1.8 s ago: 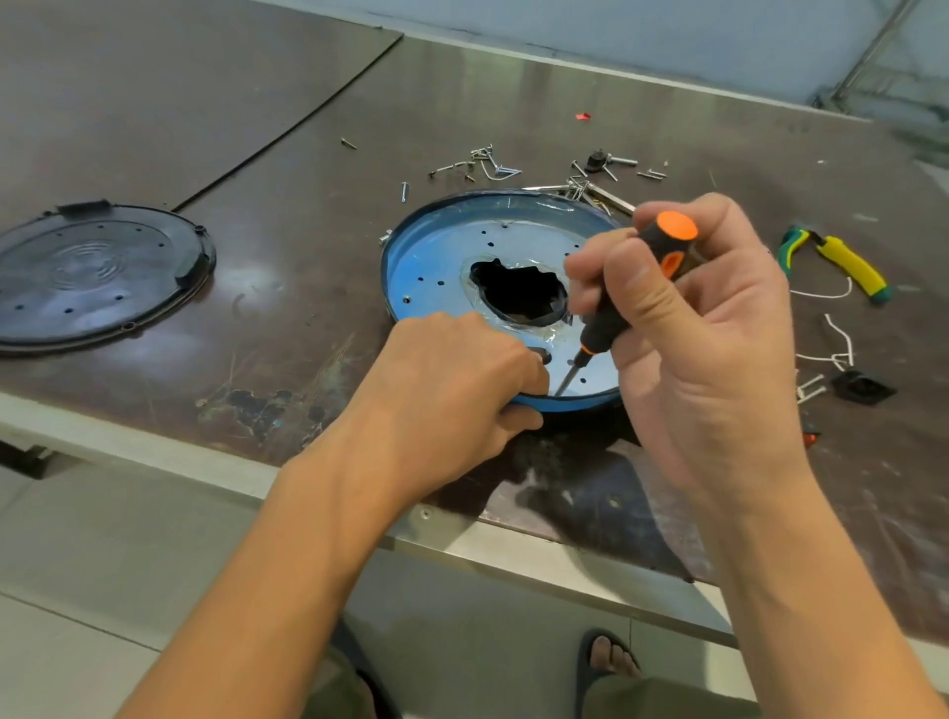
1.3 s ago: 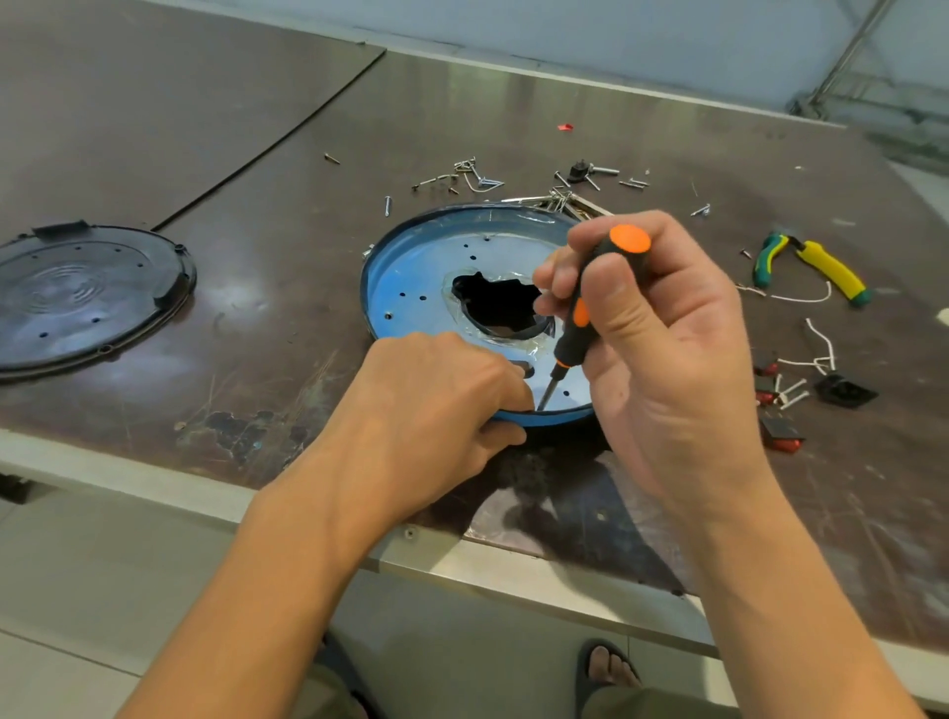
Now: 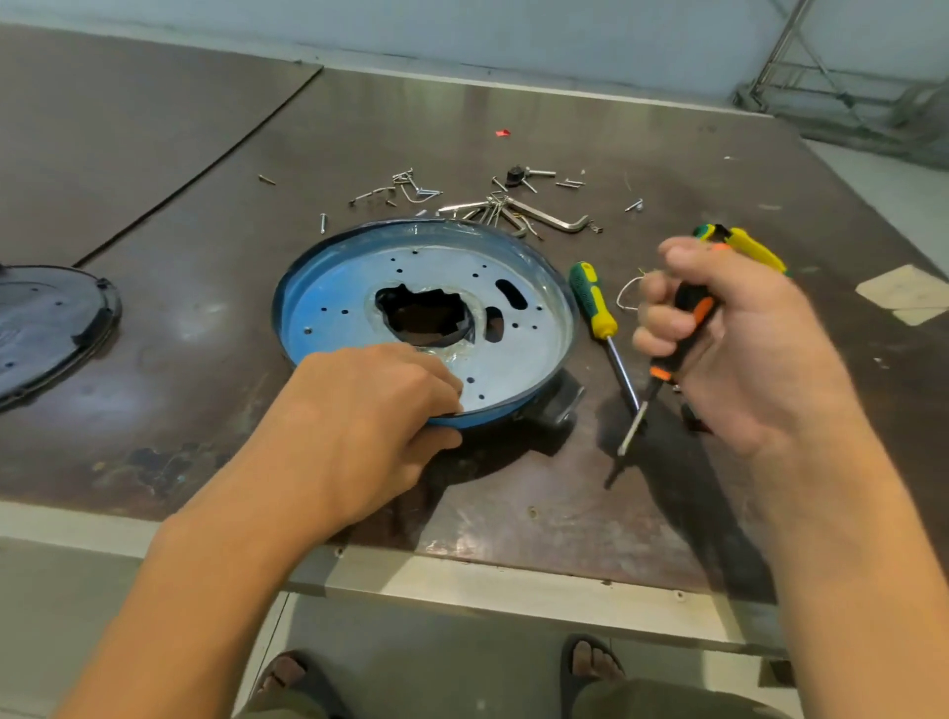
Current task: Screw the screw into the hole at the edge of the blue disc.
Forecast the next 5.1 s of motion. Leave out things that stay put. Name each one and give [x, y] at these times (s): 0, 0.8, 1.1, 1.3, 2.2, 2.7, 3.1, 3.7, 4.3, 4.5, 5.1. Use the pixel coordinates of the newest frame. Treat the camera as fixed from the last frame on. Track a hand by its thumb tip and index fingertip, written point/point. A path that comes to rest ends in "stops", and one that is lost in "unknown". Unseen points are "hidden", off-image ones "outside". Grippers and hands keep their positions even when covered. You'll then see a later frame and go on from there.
blue metal disc: [424, 319] [380, 316] [386, 317] [374, 319] [376, 301] [373, 317] [374, 316] [408, 260] [356, 160] [346, 150] [247, 142]
black plastic ring housing: [512, 426] [496, 417] [484, 439] [420, 452] [474, 401] [460, 423] [464, 421] [467, 327] [429, 259] [424, 262] [400, 243]
black and orange screwdriver: [675, 341] [589, 426] [605, 427] [618, 421] [596, 438] [591, 437] [589, 435] [539, 432] [521, 334] [486, 320] [432, 400]
left hand: [459, 429]/[450, 414] [508, 423]/[479, 311] [470, 415]/[477, 398] [360, 441]/[422, 419] [483, 388]/[461, 379] [443, 435]/[450, 400] [455, 420]/[450, 402] [448, 351]/[441, 309] [384, 230]/[362, 247] [344, 213]/[336, 250] [360, 223]/[312, 184]
right hand: [660, 261]/[664, 260] [538, 327]/[529, 326] [555, 301]/[545, 326] [571, 301]/[560, 318] [531, 380]/[528, 357] [521, 388]/[519, 363] [524, 376]/[515, 365] [481, 373]/[466, 361] [444, 302]/[445, 253] [397, 311]/[418, 206] [385, 409]/[340, 273]

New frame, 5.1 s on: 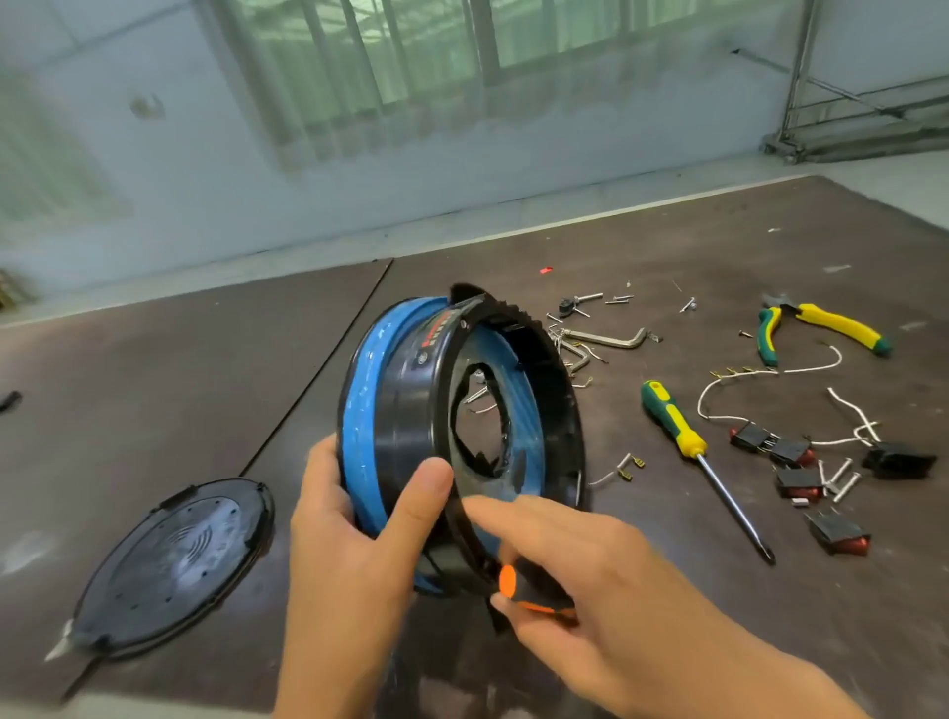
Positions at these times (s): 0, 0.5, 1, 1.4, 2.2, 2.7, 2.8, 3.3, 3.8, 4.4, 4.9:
blue metal disc: [371, 430] [410, 412] [477, 426] [459, 472] [438, 416] [456, 478] [468, 487] stops
black plastic ring housing: [482, 437] [482, 432] [542, 448] [565, 469] [528, 434] [565, 526] [570, 561] [596, 552] stops
black and orange screwdriver: [537, 596] [585, 559] [657, 485] [680, 482] [648, 531] [710, 604] [714, 610] [787, 550] [864, 462] [898, 451] [890, 455]
left hand: [454, 475]/[413, 432] [550, 535]/[456, 456] [613, 575]/[512, 439] [502, 520]/[486, 516] [524, 510]/[490, 382] [534, 569]/[553, 483] [536, 579]/[568, 499] [598, 582]/[580, 524] [572, 585]/[564, 548] [571, 593]/[565, 545] [564, 585]/[568, 552]
right hand: [498, 605]/[444, 501] [543, 570]/[512, 536] [552, 464]/[572, 356] [608, 431]/[589, 353] [556, 503]/[545, 400] [608, 541]/[585, 537] [604, 549]/[599, 547] [683, 485]/[662, 475] [814, 471]/[795, 464] [848, 459]/[843, 447] [828, 477]/[855, 478]

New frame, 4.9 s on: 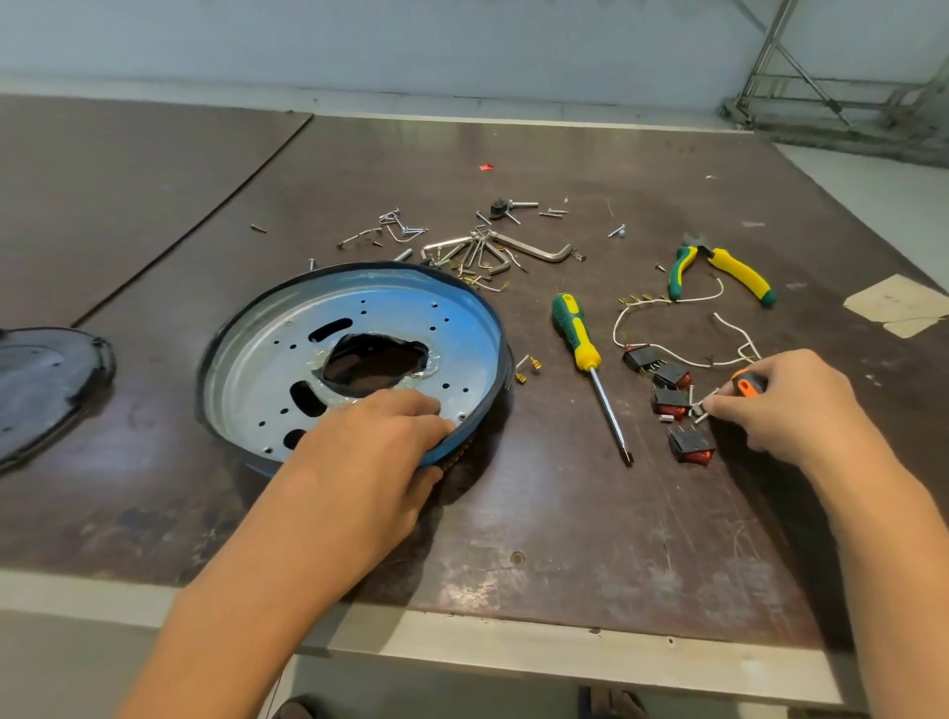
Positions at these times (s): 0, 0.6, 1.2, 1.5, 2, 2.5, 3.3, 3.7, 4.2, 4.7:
blue metal disc: [353, 366] [361, 368] [417, 393] [410, 395] [412, 396] [409, 393] [409, 395] [420, 393] stops
black plastic ring housing: [467, 445] [467, 445] [494, 509] [484, 512] [484, 512] [484, 512] [484, 512] [477, 515] stops
black and orange screwdriver: [750, 387] [750, 363] [589, 383] [567, 411] [543, 433] [561, 398] [563, 413] [566, 412] [573, 402] [572, 406]
long silver screw: [703, 417] [736, 408] [519, 419] [508, 457] [491, 476] [490, 475] hidden hidden hidden hidden
left hand: [436, 468]/[446, 438] [441, 463]/[448, 449] [449, 522]/[487, 490] [455, 524]/[498, 487] [461, 523]/[503, 487] [479, 527]/[513, 441] [500, 444]/[498, 481] [514, 457]/[499, 470] [521, 449]/[502, 466] [511, 459]/[508, 470]
right hand: [696, 401]/[716, 404] [708, 385]/[718, 376] [532, 399]/[527, 406] [516, 434]/[510, 444] [494, 456]/[495, 463] [502, 413]/[511, 430] [514, 443]/[520, 445] [516, 438]/[524, 440] [513, 433]/[527, 417] [517, 418]/[525, 425]

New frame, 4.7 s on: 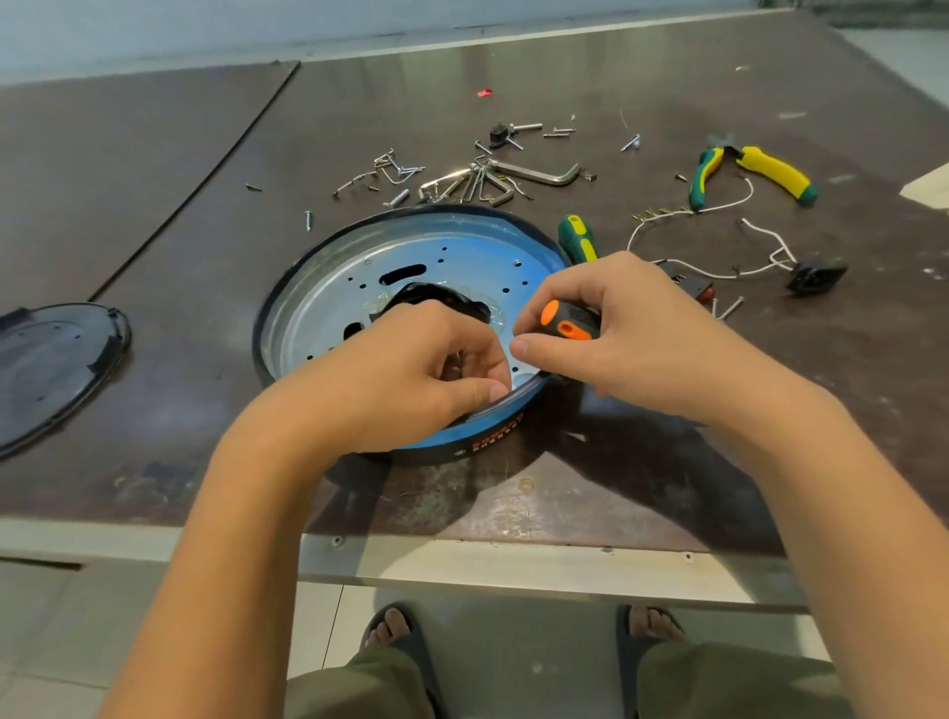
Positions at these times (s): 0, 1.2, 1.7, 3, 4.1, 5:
blue metal disc: [412, 319] [415, 321] [413, 322] [413, 321] [415, 321] [376, 241]
black plastic ring housing: [474, 443] [477, 445] [475, 443] [477, 441] [493, 435] [467, 329]
black and orange screwdriver: [571, 323] [574, 326] [575, 324] [589, 330] [672, 386] [606, 398]
left hand: [509, 384]/[507, 395] [510, 388]/[503, 403] [504, 390]/[506, 400] [518, 369]/[497, 394] [529, 348]/[506, 380] [445, 292]/[441, 271]
right hand: [513, 341]/[522, 348] [509, 340]/[517, 352] [508, 339]/[514, 347] [511, 338]/[516, 346] [576, 302]/[578, 324] [533, 327]/[511, 266]

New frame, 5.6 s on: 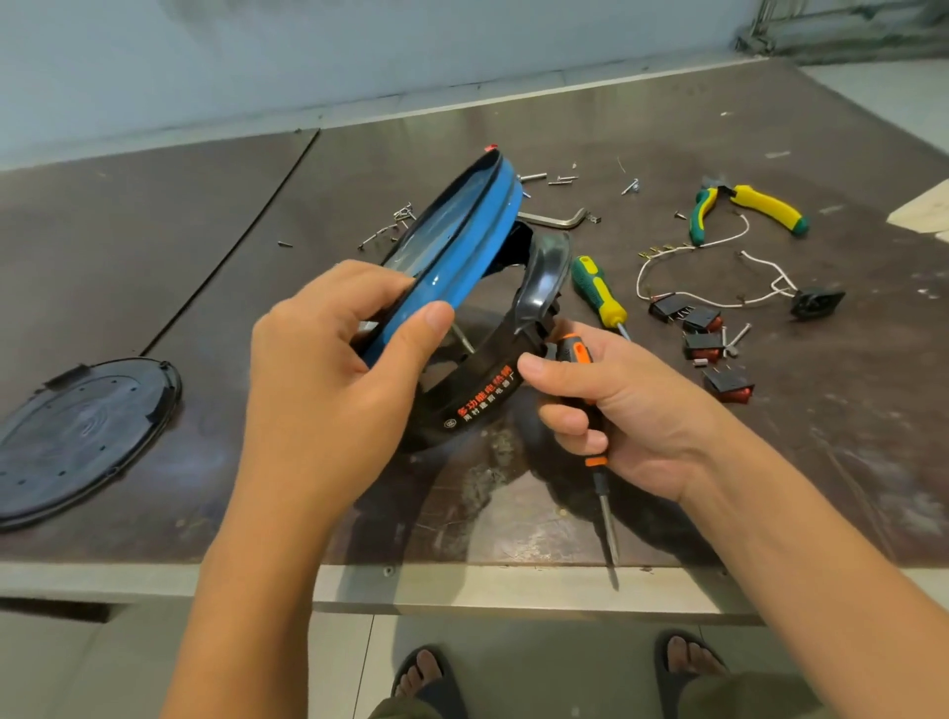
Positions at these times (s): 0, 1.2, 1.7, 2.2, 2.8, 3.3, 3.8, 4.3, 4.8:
blue metal disc: [445, 252] [442, 278] [457, 286] [453, 286] [462, 287] [454, 287] [461, 305] [472, 333] [467, 332]
black plastic ring housing: [497, 348] [549, 342] [559, 344] [553, 343] [556, 346] [544, 360] [564, 367] [567, 414] [558, 422]
black and orange screwdriver: [590, 437] [610, 425] [611, 428] [601, 431] [601, 430] [600, 432] [627, 442] [715, 409] [620, 261]
long silver screw: [464, 341] hidden hidden hidden hidden hidden hidden hidden [510, 410]
left hand: [441, 300]/[445, 290] [493, 326]/[484, 299] [513, 349]/[503, 321] [501, 351]/[491, 322] [514, 359]/[504, 329] [496, 346]/[509, 356] [522, 397]/[533, 331] [523, 440]/[513, 416] [517, 439]/[495, 430]
right hand: [516, 371]/[506, 352] [533, 382]/[549, 361] [546, 374]/[536, 345] [534, 377]/[526, 345] [533, 372]/[526, 346] [524, 381]/[519, 343] [548, 383]/[535, 382] [623, 359]/[611, 347] [619, 194]/[635, 163]

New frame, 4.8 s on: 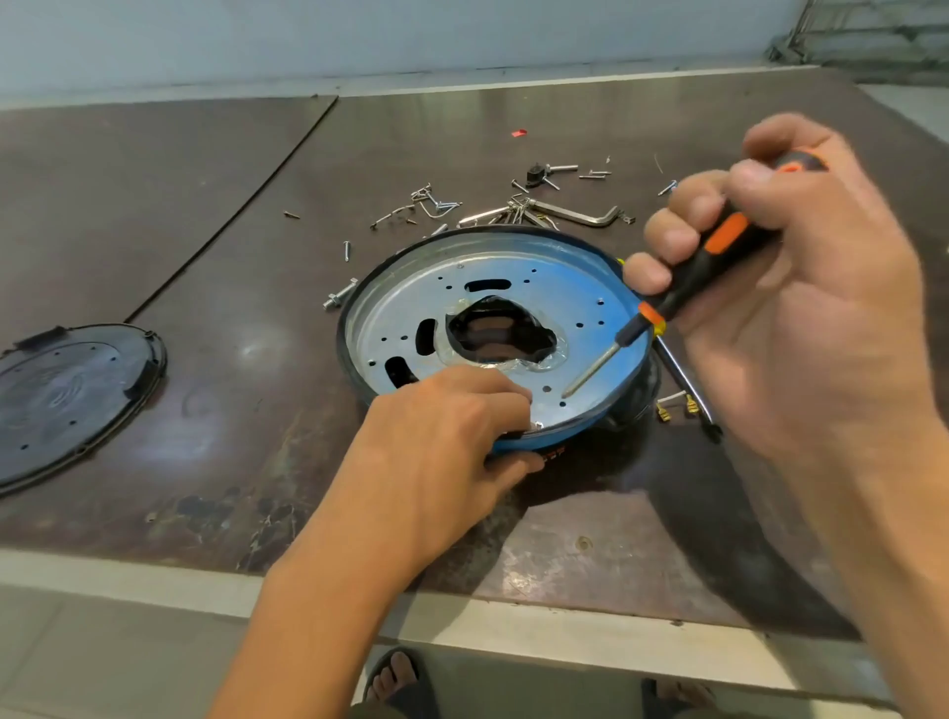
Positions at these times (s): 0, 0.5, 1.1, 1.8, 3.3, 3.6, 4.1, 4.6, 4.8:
blue metal disc: [494, 334] [479, 336] stops
black and orange screwdriver: [697, 270] [601, 311] [541, 309] [564, 327] [547, 314] [552, 331] [562, 316] [557, 311] [565, 327]
left hand: [541, 461]/[517, 448] [521, 459]/[511, 450] [533, 447]/[522, 435] [539, 444]/[520, 432] [535, 452]/[522, 431] stops
right hand: [709, 188]/[735, 151] [577, 264]/[600, 236] [537, 244]/[498, 231] [532, 240]/[567, 227] [582, 215]/[510, 226] [520, 233]/[535, 243] [590, 214]/[528, 222] [572, 224]/[526, 224] [532, 248]/[558, 244]

